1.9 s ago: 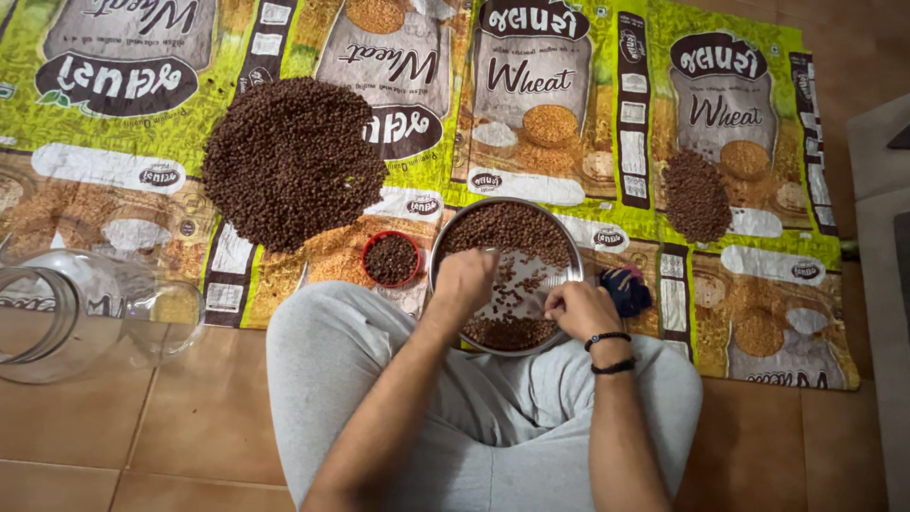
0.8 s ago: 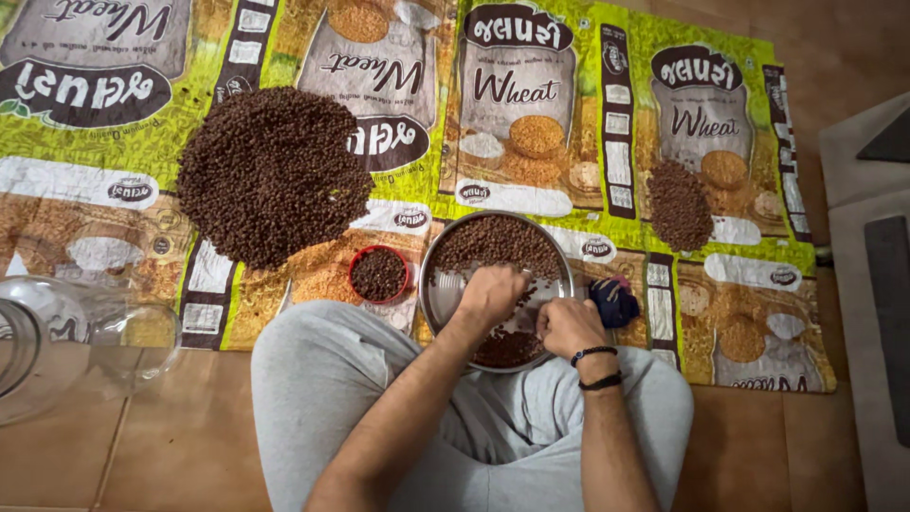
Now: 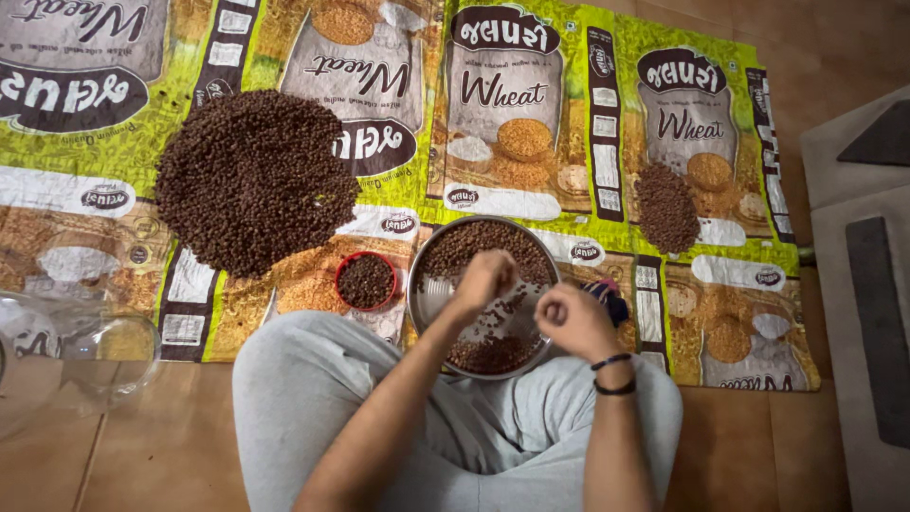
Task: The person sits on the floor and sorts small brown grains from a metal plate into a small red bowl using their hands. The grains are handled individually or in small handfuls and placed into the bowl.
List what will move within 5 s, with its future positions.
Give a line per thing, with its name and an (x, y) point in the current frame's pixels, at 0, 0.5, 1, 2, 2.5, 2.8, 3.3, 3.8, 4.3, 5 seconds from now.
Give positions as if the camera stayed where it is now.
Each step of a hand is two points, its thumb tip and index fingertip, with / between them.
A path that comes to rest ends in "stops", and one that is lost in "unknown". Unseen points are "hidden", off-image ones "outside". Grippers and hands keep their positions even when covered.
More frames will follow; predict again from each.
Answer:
small brown grains: (500, 309) (506, 307) (524, 298) (483, 288) (477, 292) (476, 293) (511, 300) (499, 306) (491, 312) (492, 312)
left hand: (501, 256)/(511, 278) (509, 254)/(508, 277) (510, 288)/(512, 285) (515, 313)/(515, 316) (517, 316)/(517, 320) (525, 317)/(526, 310) (517, 269)/(522, 303) (507, 269)/(500, 266) (469, 310)/(474, 305) (473, 315)/(478, 314)
right hand: (538, 319)/(540, 316) (546, 291)/(543, 265) (558, 294)/(554, 284) (555, 297)/(555, 289) (549, 302)/(546, 296) (546, 305)/(542, 299) (534, 299)/(536, 287) (551, 308)/(540, 292) (542, 320)/(528, 305) (527, 322)/(513, 306)

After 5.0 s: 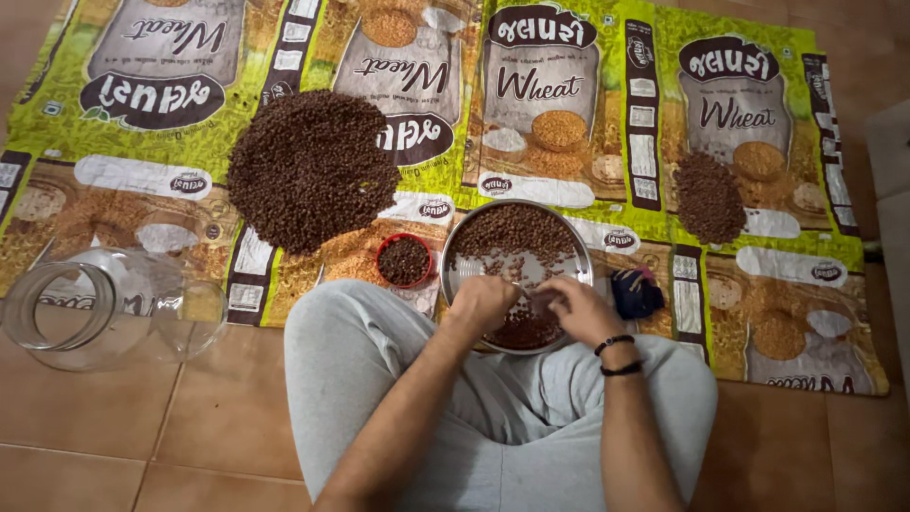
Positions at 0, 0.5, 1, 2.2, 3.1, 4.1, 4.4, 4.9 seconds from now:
small brown grains: (520, 296) (507, 282) (499, 275) (505, 274) (520, 294) (504, 279) stops
left hand: (503, 300)/(508, 299) (499, 256)/(502, 260) (388, 215)/(394, 224) (393, 207)/(405, 208) (529, 252)/(534, 292) (409, 222)/(405, 221) (406, 224)/(401, 222) (422, 224)/(419, 222)
right hand: (553, 304)/(539, 288) (529, 314)/(512, 299) (516, 307)/(500, 293) (486, 318)/(476, 299) (538, 288)/(542, 280) (542, 262)/(545, 258) (549, 262)/(552, 256) (553, 270)/(553, 262)

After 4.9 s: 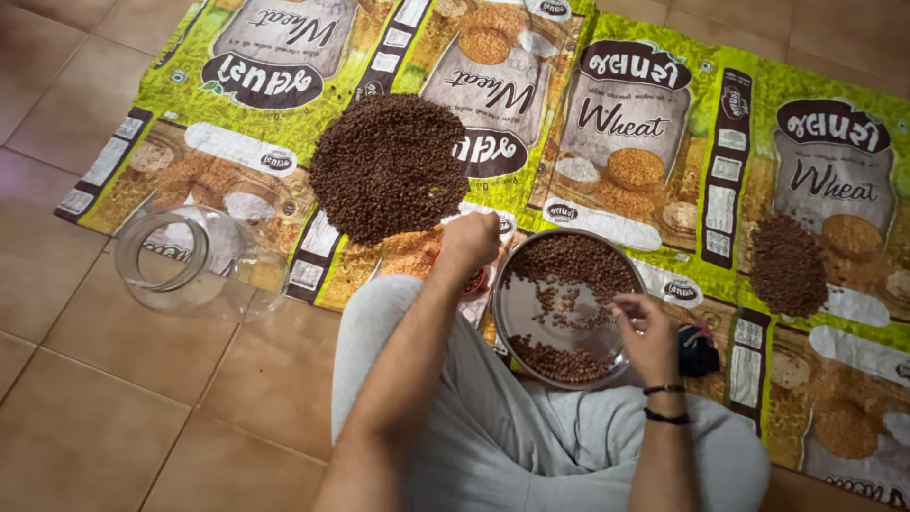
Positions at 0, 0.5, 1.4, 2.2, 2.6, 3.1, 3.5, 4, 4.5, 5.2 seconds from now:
left hand: (492, 236)/(489, 233) (535, 273)/(538, 275) (568, 228)/(563, 253) (543, 280)/(542, 280) (556, 222)/(556, 240) (539, 278)/(539, 276) (560, 230)/(559, 242) (549, 264)/(547, 261) (545, 279)/(550, 279) (557, 223)/(549, 242)
right hand: (616, 308)/(617, 300) (598, 317)/(599, 306) (564, 289)/(559, 281) (588, 278)/(583, 275) (547, 287)/(546, 279) (552, 288)/(557, 281) (593, 278)/(590, 279) (602, 286)/(599, 280) (607, 287)/(607, 281) (601, 319)/(605, 312)

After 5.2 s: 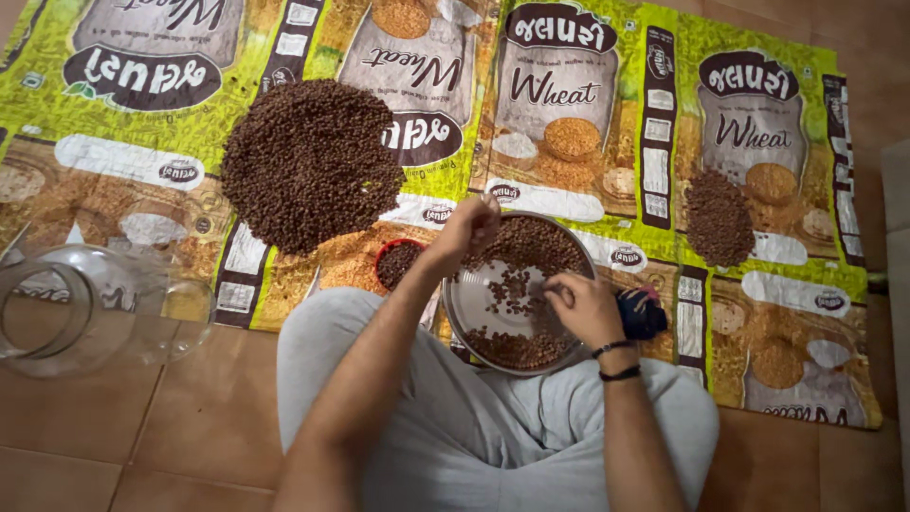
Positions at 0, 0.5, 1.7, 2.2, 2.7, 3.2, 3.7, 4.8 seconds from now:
left hand: (491, 204)/(486, 225) (507, 260)/(507, 260) (504, 248)/(504, 251) (505, 264)/(517, 261) (511, 265)/(517, 263) (518, 278)/(518, 270) (505, 208)/(505, 220) (516, 251)/(513, 256)
right hand: (548, 295)/(551, 287) (536, 301)/(540, 290) (548, 282)/(539, 273) (553, 280)/(548, 268) (544, 280)/(541, 265) (542, 281)/(543, 272) (619, 267)/(611, 265) (548, 294)/(549, 286)

